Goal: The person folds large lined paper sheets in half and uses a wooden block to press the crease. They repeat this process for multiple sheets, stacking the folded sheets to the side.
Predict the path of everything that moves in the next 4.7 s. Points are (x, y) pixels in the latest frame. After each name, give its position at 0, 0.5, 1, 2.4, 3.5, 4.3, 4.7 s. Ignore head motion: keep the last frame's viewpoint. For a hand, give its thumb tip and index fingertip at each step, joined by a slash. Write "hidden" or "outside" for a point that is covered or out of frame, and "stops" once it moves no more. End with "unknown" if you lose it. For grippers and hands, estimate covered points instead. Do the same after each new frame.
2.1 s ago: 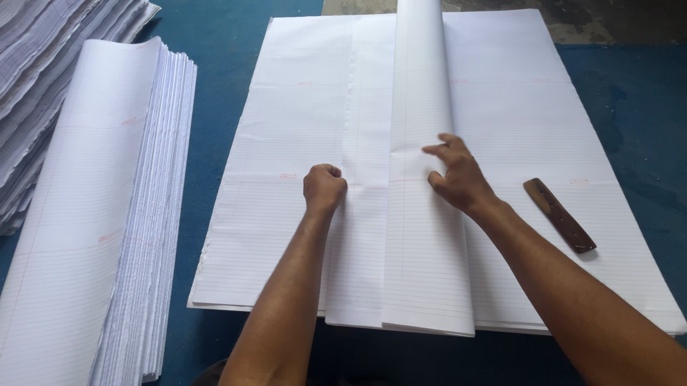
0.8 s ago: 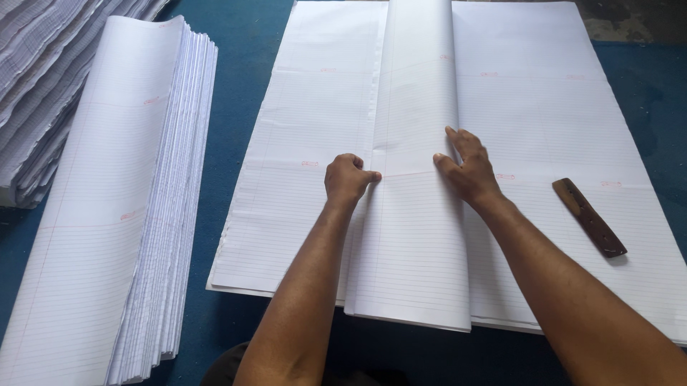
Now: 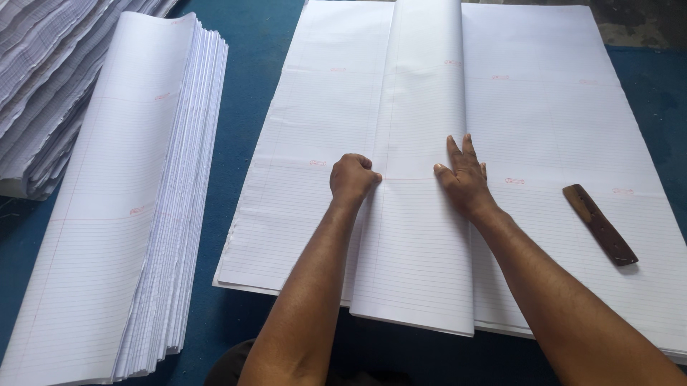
dark wooden block: (600, 225) (600, 225) (600, 225) (600, 225) (596, 235) (491, 141) (456, 140)
left hand: (380, 177)/(368, 166) (376, 168)/(369, 168) (371, 170)/(368, 172) (409, 175)/(388, 155) (409, 175)/(409, 132) (407, 172)/(399, 143) (413, 173)/(403, 140)
right hand: (438, 167)/(452, 137) (436, 169)/(450, 140) (431, 173)/(445, 144) (425, 175)/(441, 145) (591, 245)/(606, 209) (501, 159)/(485, 144) (453, 160)/(444, 139)

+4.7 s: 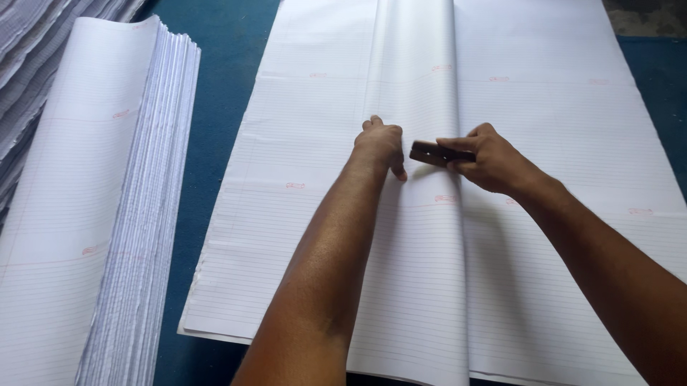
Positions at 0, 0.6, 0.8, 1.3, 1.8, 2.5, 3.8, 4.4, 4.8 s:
folded bundle of lined paper: (416, 172) (418, 176) (416, 176) (415, 169) (416, 164) (419, 168) (422, 184) stops
dark wooden block: (449, 155) (452, 166) (452, 160) (451, 126) (453, 93) (454, 86) (464, 59) (464, 41) (464, 28)
left hand: (406, 181)/(396, 144) (405, 152)/(395, 131) (404, 155)/(393, 129) (402, 160)/(386, 133) (402, 166)/(384, 137) (377, 130)/(359, 126) (373, 137)/(357, 139) (373, 153)/(357, 153) (377, 157)/(360, 158)
right hand: (449, 167)/(439, 144) (452, 177)/(444, 155) (453, 172)/(445, 150) (450, 141)/(443, 121) (450, 109)/(446, 90) (455, 102)/(451, 85) (465, 76)/(463, 56) (467, 63)/(466, 46) (468, 49)/(468, 31)

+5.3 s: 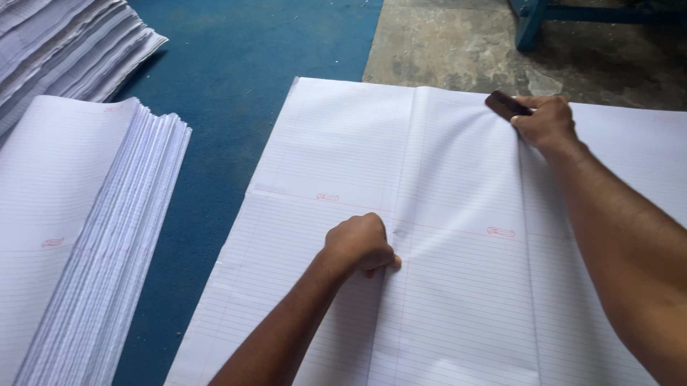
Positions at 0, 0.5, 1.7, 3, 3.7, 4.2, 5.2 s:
folded bundle of lined paper: (459, 316) (460, 315) (445, 284) (439, 279) (438, 276) (433, 264) (437, 252)
dark wooden block: (516, 112) (516, 102) (507, 188) (497, 239) (495, 248) (493, 265) (495, 327)
left hand: (397, 265)/(377, 270) (397, 268)/(381, 269) (380, 236)/(378, 233) (371, 363)/(356, 360) outside (343, 373)/(339, 385) (350, 350)/(347, 350)
right hand: (510, 120)/(515, 96) (512, 115)/(522, 92) (505, 197)/(500, 174) (495, 252)/(491, 228) (493, 263)/(489, 237) (491, 279)/(484, 252) (494, 341)/(485, 310)

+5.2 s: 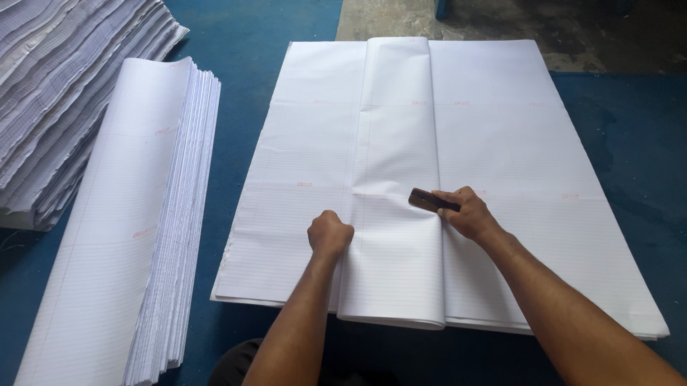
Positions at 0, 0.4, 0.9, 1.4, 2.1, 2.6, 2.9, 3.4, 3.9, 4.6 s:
dark wooden block: (439, 204) (441, 215) (440, 236) (436, 245) (435, 243) (436, 252) (436, 266) (437, 291) (436, 303) (445, 285)
left hand: (343, 232)/(340, 232) (345, 229)/(341, 228) (344, 223)/(338, 222) (347, 228)/(336, 228) (344, 254)/(334, 256) (344, 250)/(337, 251) (344, 249)/(336, 249) (345, 247)/(337, 247) (344, 247)/(337, 247) (338, 251)/(331, 250)
right hand: (439, 212)/(432, 195) (442, 224)/(436, 207) (441, 247)/(433, 227) (435, 253)/(429, 233) (434, 250)/(429, 231) (436, 259)/(429, 239) (438, 272)/(428, 252) (439, 297)/(423, 276) (439, 307)/(419, 287) (448, 292)/(433, 272)

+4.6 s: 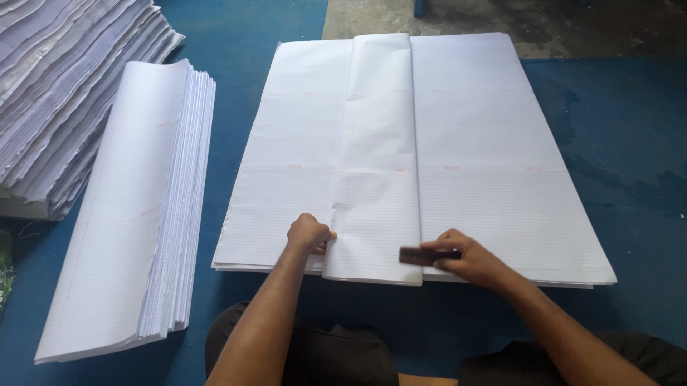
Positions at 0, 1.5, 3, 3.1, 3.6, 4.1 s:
folded bundle of lined paper: (378, 142) (370, 145) (363, 144) (363, 135) (344, 144) (318, 156)
dark wooden block: (432, 256) (590, 246) (607, 258) (607, 258) hidden hidden
left hand: (332, 235)/(325, 235) (319, 243)/(312, 250) (396, 177)/(394, 176) (388, 163)/(386, 165) (339, 123)/(335, 130) (287, 145)/(288, 155)
right hand: (436, 266)/(422, 249) (590, 240)/(594, 234) (523, 204)/(525, 191) (512, 199)/(513, 187) (390, 192)/(388, 200) (336, 197)/(345, 205)

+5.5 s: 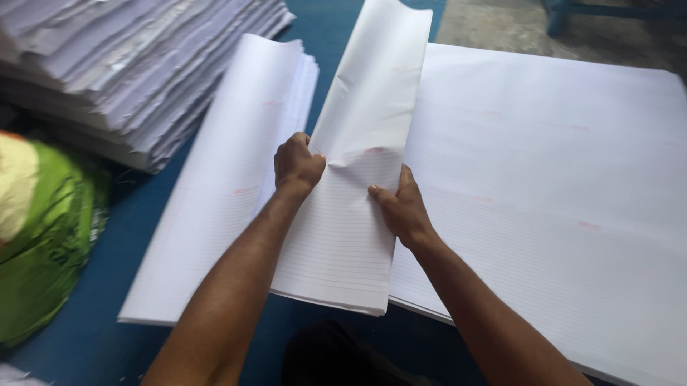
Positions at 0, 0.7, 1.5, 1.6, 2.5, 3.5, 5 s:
folded bundle of lined paper: (360, 152) (246, 157) (247, 177) (245, 177) (247, 183) (225, 169) (225, 169)
large flat lined paper sheets: (537, 182) (537, 182) (537, 182) (537, 182) (537, 182) (537, 182) (525, 172)
left hand: (321, 158)/(308, 143) (209, 162)/(192, 152) (216, 192)/(198, 180) (215, 191)/(199, 181) (222, 200)/(208, 205) (314, 225)/(320, 226) (343, 187)/(346, 193)
right hand: (373, 188)/(387, 168) (258, 186)/(277, 162) (257, 215)/(280, 200) (256, 215)/(280, 201) (256, 226)/(298, 202) (409, 223)/(413, 213) (430, 243)/(416, 265)

